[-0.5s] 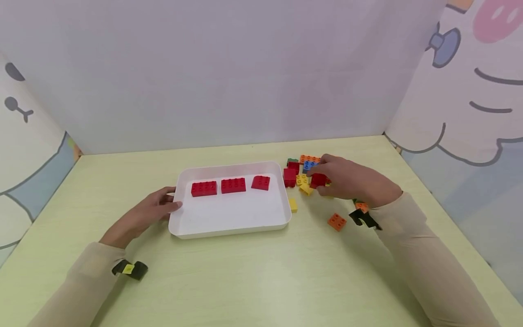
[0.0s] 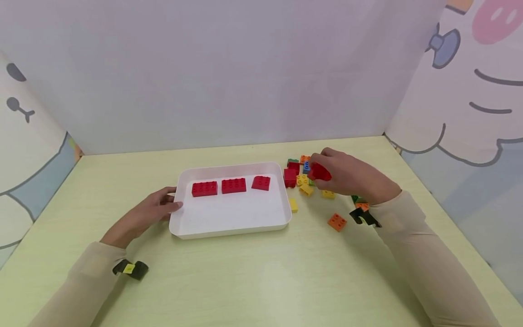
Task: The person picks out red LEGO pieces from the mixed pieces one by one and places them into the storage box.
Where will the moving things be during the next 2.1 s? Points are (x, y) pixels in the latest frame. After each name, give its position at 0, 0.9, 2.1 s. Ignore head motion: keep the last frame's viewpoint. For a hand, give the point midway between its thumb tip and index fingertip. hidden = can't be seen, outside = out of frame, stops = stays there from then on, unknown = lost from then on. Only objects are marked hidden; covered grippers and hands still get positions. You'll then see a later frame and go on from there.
small red brick: (320, 172) (309, 172) (285, 170)
right hand: (317, 178) (306, 177) (282, 174)

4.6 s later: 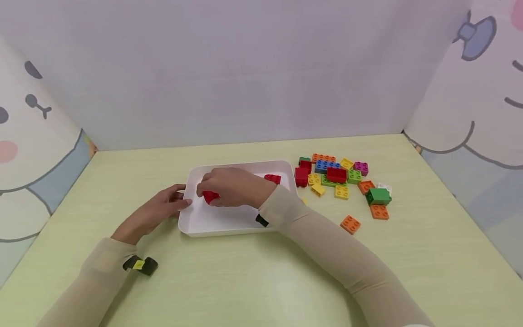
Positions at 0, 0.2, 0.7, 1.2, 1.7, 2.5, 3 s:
small red brick: (211, 196) (212, 200) (213, 203) stops
right hand: (214, 200) (215, 204) (216, 208) (217, 211) (217, 211) (219, 197) (266, 163)

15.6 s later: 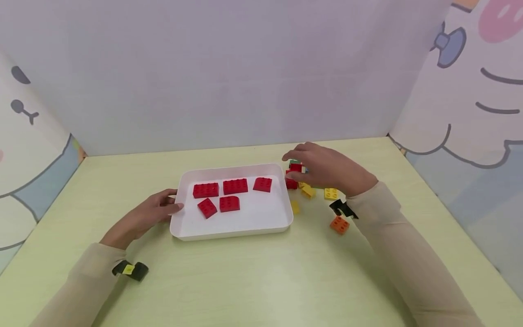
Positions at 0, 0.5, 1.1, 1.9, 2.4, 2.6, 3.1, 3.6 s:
chunky red brick: (291, 181) (291, 179) (292, 181) (295, 175) (294, 172) (294, 171) (292, 169) (289, 167)
right hand: (293, 172) (294, 181) (293, 184) (296, 179) (295, 176) (294, 174) (290, 177) (288, 170)

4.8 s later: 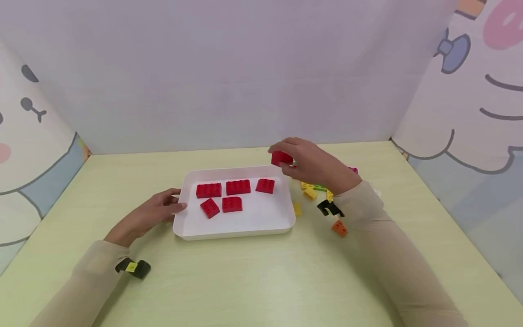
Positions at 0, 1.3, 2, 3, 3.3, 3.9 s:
chunky red brick: (282, 159) (244, 171) (248, 195) (250, 198) stops
right hand: (281, 164) (244, 178) (250, 201) (250, 186) (258, 177) (273, 169)

